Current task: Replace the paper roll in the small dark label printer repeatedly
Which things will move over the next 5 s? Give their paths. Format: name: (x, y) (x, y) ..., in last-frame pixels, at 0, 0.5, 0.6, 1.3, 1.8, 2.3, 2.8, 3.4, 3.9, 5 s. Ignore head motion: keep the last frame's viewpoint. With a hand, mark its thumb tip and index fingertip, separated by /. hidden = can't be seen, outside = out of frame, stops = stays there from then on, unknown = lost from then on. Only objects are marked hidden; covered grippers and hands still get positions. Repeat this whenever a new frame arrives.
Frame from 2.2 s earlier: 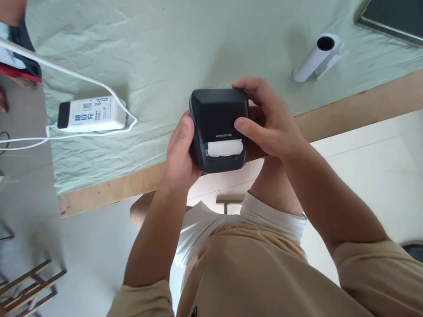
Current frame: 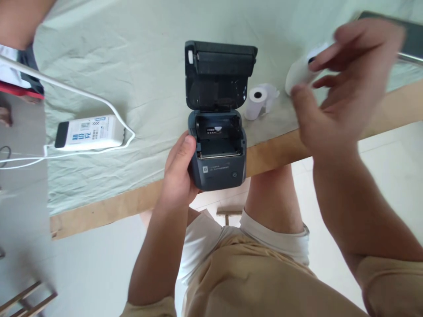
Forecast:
white paper roll with wide black core: (305, 70) (298, 76) (308, 75) (318, 68) (217, 138) (218, 147) hidden hidden (220, 149) (334, 71)
left hand: (182, 129)/(208, 136) (176, 122)/(208, 136) (179, 124)/(208, 137) (180, 123)/(210, 139) (197, 133)/(210, 139) (225, 158)/(212, 134) (204, 140)/(208, 131) (179, 127)/(200, 132) (186, 128)/(203, 135) (184, 126)/(206, 131)
right hand: (286, 93)/(305, 42) (277, 91)/(290, 55) (279, 88)/(296, 52) (290, 88)/(323, 28) (229, 130)/(228, 144) (243, 132)/(236, 92) (227, 140)/(238, 112) (237, 142)/(238, 110) (243, 127)/(254, 107) (300, 90)/(302, 63)

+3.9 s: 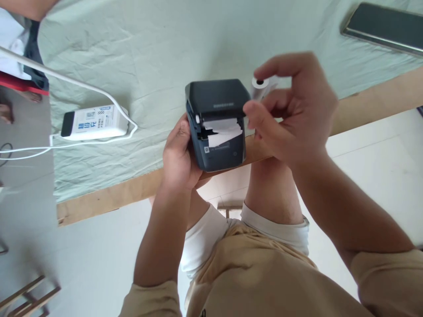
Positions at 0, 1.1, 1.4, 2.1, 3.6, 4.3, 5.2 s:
small dark label printer: (217, 126) (219, 130) (217, 129) (219, 129) (218, 129) (218, 132) (220, 134)
white paper roll with narrow core: (258, 89) (258, 89) (258, 89) (257, 88) (220, 129) hidden hidden
white paper roll with wide black core: (221, 129) (326, 51) (312, 64) (300, 68) stops
left hand: (188, 113)/(205, 119) (186, 112)/(208, 117) (188, 113)/(206, 118) (184, 106)/(211, 115) (225, 139)/(204, 106) (213, 121)/(212, 119) (214, 122)/(213, 118)
right hand: (243, 107)/(253, 87) (295, 73)/(297, 46) (278, 85)/(292, 71) (245, 105)/(249, 70) (267, 106)/(271, 56) (228, 128)/(226, 94) (233, 127)/(224, 97)

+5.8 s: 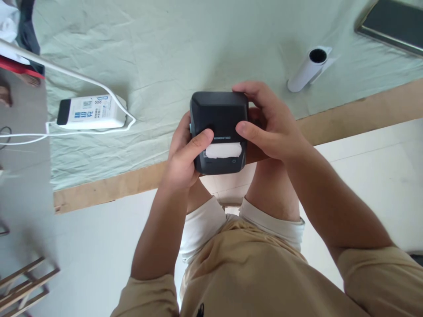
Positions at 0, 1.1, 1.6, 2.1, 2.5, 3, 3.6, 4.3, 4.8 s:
white paper roll with narrow core: hidden hidden hidden hidden (214, 125) (214, 126) (247, 89) (243, 90) (243, 90)
white paper roll with wide black core: (307, 70) (307, 70) (307, 70) (307, 70) (307, 70) (307, 70) (307, 70) (293, 90) (299, 88)
left hand: (212, 122)/(213, 117) (217, 116)/(213, 110) (184, 109)/(207, 115) (192, 111)/(200, 120) (186, 106)/(202, 118) (194, 110)/(210, 119) (195, 111)/(208, 119) (197, 115)/(208, 121) (191, 109)/(207, 119)
right hand: (232, 126)/(227, 95) (232, 125)/(230, 95) (229, 126)/(228, 91) (228, 142)/(234, 100) (243, 69)/(260, 87) (226, 128)/(213, 105) (242, 111)/(245, 84) (286, 106)/(292, 63) (290, 104)/(301, 60)

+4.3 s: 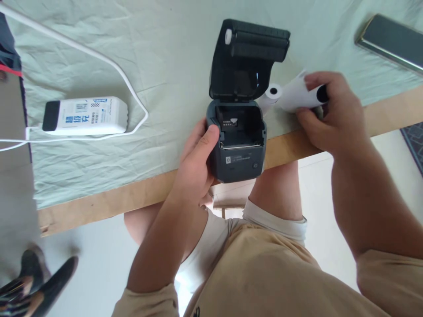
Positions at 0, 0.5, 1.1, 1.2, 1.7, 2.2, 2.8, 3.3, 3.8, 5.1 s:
white paper roll with wide black core: (306, 97) (313, 95) (313, 100) (313, 102) (238, 134) (242, 136) hidden hidden hidden hidden
left hand: (221, 122)/(229, 128) (215, 116)/(229, 126) (220, 116)/(229, 130) (225, 120)/(229, 129) (227, 124)/(228, 124) (252, 150)/(212, 105) (256, 148)/(217, 107) (245, 136)/(228, 119) unknown
right hand: (295, 111)/(305, 71) (300, 110)/(315, 68) unknown

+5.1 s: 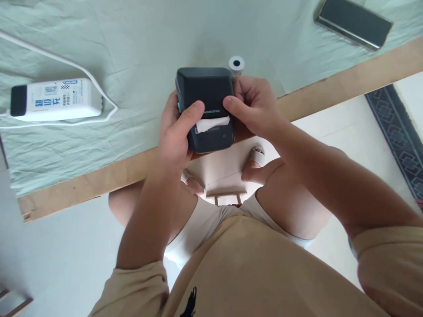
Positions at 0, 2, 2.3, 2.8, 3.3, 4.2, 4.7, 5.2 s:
small dark label printer: (206, 109) (207, 111) (199, 110) (201, 106) (200, 108) (200, 105) stops
white paper roll with narrow core: (236, 67) (236, 67) (236, 67) (236, 67) (236, 67) (236, 67) (235, 75) (254, 55)
white paper roll with wide black core: hidden hidden hidden (210, 109) (212, 108) (267, 51) (268, 48) (268, 48)
right hand: (213, 100)/(247, 106) (217, 102)/(244, 112) (215, 113)/(239, 106) (224, 76)/(253, 83) (210, 104)/(202, 96) (262, 63)/(275, 7) (234, 93)/(222, 49) (231, 82)/(250, 55)

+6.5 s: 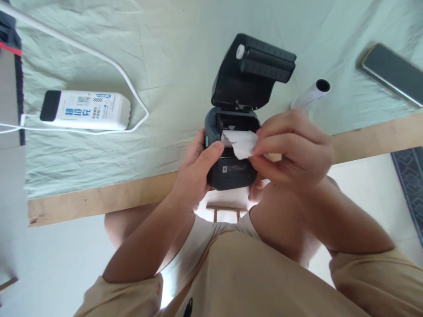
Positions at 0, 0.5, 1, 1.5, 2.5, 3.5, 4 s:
left hand: (224, 137)/(224, 133) (245, 161)/(218, 119) (247, 155)/(224, 124) (235, 140)/(226, 127) (230, 136)/(226, 131) (209, 129)/(217, 145) unknown
right hand: (248, 145)/(253, 156) (240, 156)/(235, 123) unknown

